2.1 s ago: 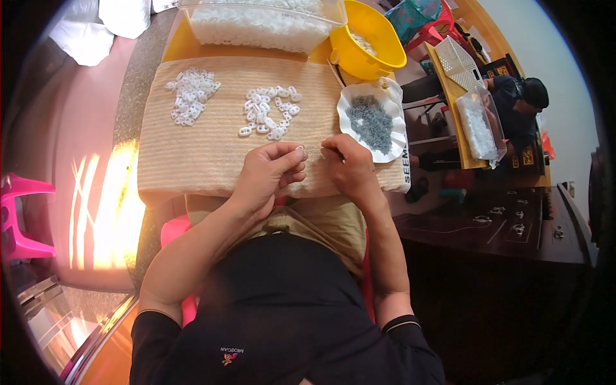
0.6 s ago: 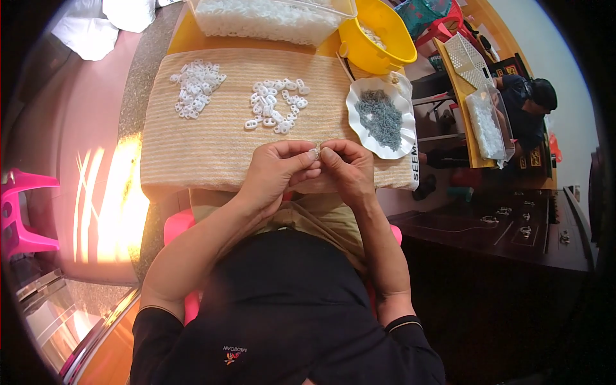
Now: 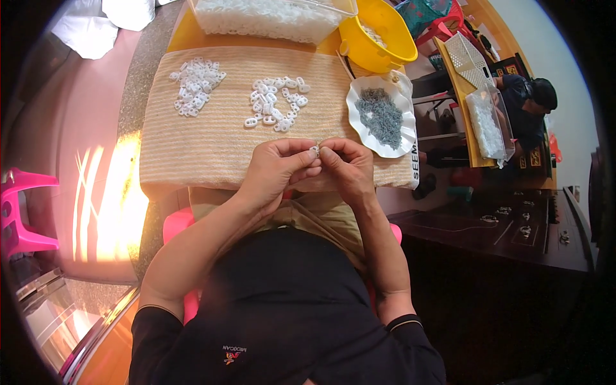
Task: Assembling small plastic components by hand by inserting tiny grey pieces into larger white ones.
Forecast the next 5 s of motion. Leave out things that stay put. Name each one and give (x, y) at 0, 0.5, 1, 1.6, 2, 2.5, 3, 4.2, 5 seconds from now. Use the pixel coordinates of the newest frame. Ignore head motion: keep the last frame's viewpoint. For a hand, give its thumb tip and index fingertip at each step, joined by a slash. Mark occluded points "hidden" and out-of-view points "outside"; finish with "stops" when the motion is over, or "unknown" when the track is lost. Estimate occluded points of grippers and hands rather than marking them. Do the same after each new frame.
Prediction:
small white plastic insert: (315, 149) (315, 150) (315, 150) (315, 152) (314, 153) (314, 151) (315, 150) (298, 131) (301, 136)
white oval two-hole plastic housing: hidden hidden hidden hidden hidden hidden hidden (307, 123) (310, 140)
left hand: (313, 151)/(315, 146) (312, 151)/(314, 146) (312, 152)/(315, 147) (313, 154)/(316, 149) (315, 156)/(316, 149) (311, 151)/(314, 146) (312, 152)/(315, 146) (293, 133)/(295, 126) (296, 139)/(298, 131)

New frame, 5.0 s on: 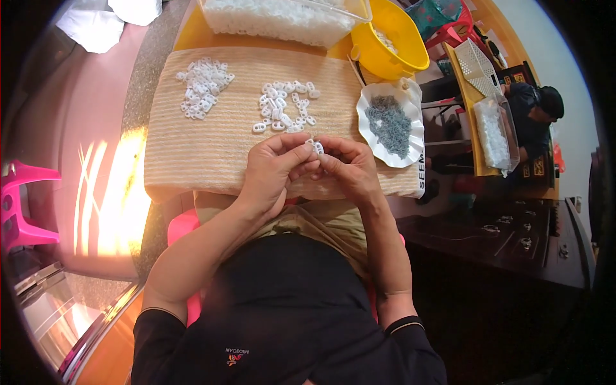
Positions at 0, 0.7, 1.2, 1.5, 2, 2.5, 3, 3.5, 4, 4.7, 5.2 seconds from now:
small white plastic insert: (310, 143) (316, 151) (316, 154) (315, 154) (318, 157) (321, 155) (325, 155) hidden hidden hidden hidden
white oval two-hole plastic housing: (319, 147) (327, 148) (328, 149) (329, 151) (325, 154) (327, 155) (330, 156) (329, 156) (332, 158) hidden hidden
left hand: (305, 147)/(308, 139) (312, 153)/(315, 146) (313, 155)/(315, 149) (313, 156)/(315, 149) (315, 157)/(318, 152) (317, 157)/(318, 152) (321, 155)/(319, 152) (322, 156)/(319, 157) (325, 156)/(323, 157) (322, 153)/(324, 152) (320, 154)/(319, 154)
right hand: (322, 156)/(314, 140) (330, 155)/(325, 138) (331, 157)/(326, 140) (331, 159)/(326, 142) (326, 163)/(322, 147) (329, 164)/(323, 147) (332, 167)/(328, 149) (329, 166)/(324, 149) (331, 166)/(328, 154) (421, 51)/(429, 46) (316, 125)/(316, 116)

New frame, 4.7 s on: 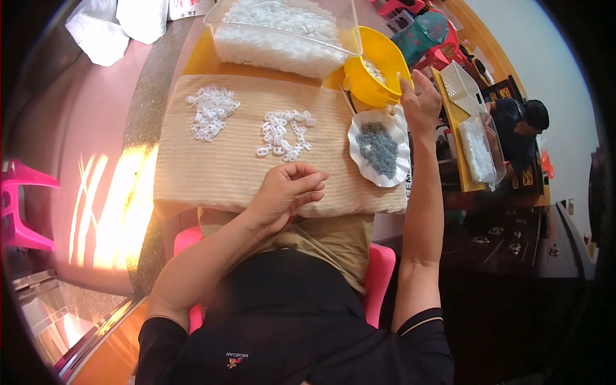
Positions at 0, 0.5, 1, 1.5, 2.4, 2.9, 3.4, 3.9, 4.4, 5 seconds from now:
tiny grey metal spring: hidden hidden hidden hidden hidden hidden (359, 175) (335, 185) stops
left hand: (317, 174)/(319, 174) (316, 175)/(315, 175) (309, 168)/(311, 168) (306, 164)/(314, 168) (311, 170)/(315, 175) (312, 172)/(315, 176) (322, 179)/(324, 178) (331, 187)/(336, 194) (334, 192)/(333, 198) (331, 190)/(332, 198)
right hand: (406, 79)/(413, 73) (312, 150)/(312, 141) (315, 149)/(317, 145) (313, 176)/(312, 164) (362, 176)/(370, 164) (364, 177)/(367, 173) (365, 178)/(365, 176) (339, 191)/(336, 188) stops

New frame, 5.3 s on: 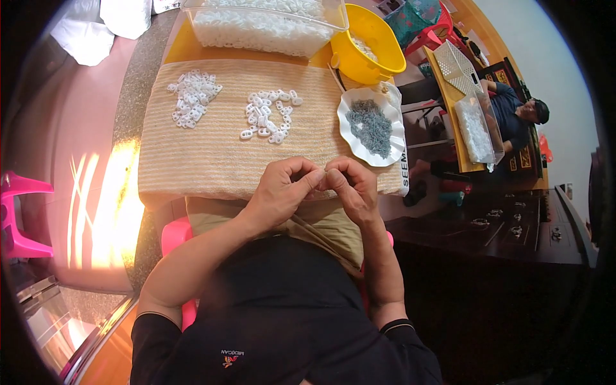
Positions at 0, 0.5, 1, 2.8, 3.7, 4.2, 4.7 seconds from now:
tiny grey metal spring: (325, 170) hidden hidden (317, 165) stops
left hand: (321, 173)/(322, 181) (319, 170)/(318, 176) (320, 171)/(320, 178) (310, 169)/(314, 161) (310, 171)/(311, 166) stops
right hand: (330, 174)/(327, 176) (333, 171)/(332, 170) (336, 168)/(332, 156) (322, 168)/(318, 169) (318, 169)/(315, 172) stops

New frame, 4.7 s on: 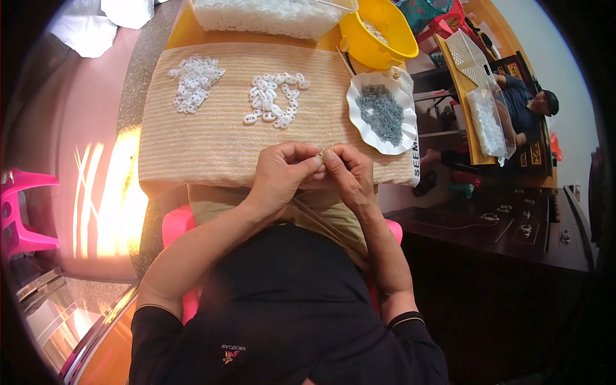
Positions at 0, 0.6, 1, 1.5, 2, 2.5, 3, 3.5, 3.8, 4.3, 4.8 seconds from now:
small white plastic insert: (321, 155) (321, 153) (320, 152) (311, 144) (309, 136) (309, 139) (309, 139) (306, 134) stops
white oval two-hole plastic housing: (304, 84) (304, 84) (304, 84) (304, 84) (303, 79) (306, 89) (309, 100) (313, 113) (316, 124) (312, 138) hidden
left hand: (320, 157)/(321, 154) (319, 154)/(320, 150) (317, 153)/(319, 149) (309, 144)/(310, 140) (304, 137)/(305, 133) (304, 137)/(306, 135) (304, 138)/(306, 134) (299, 135)/(300, 129) (299, 134)/(300, 129) unknown
right hand: (326, 155)/(321, 160) (332, 151)/(321, 155) (332, 151)/(322, 151) (334, 128)/(331, 125) (310, 86)/(311, 81) (313, 98)/(313, 96) (310, 98)/(315, 94) (318, 114)/(313, 109) (323, 127)/(316, 118) (321, 138)/(313, 131) (322, 134)/(321, 126)

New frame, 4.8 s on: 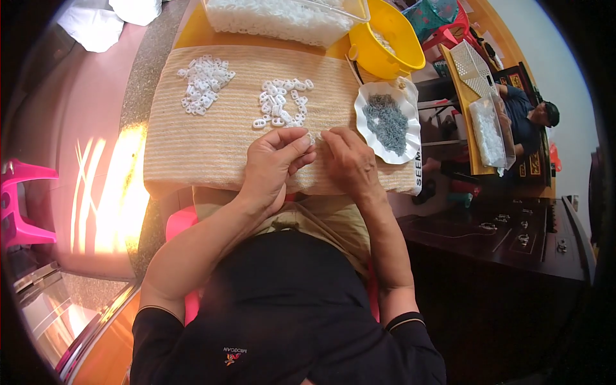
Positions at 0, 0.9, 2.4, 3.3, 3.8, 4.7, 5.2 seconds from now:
small white plastic insert: (311, 140) (311, 139) (314, 147) (316, 151) (317, 151) (320, 153) (322, 153)
left hand: (302, 139)/(304, 133) (304, 138)/(304, 133) (309, 146)/(310, 142) (311, 149)/(312, 146) (313, 150)/(314, 147) stops
right hand: (329, 141)/(328, 134) (322, 150)/(318, 144) (329, 153)/(323, 136) (332, 155)/(324, 138) (329, 158)/(321, 142) stops

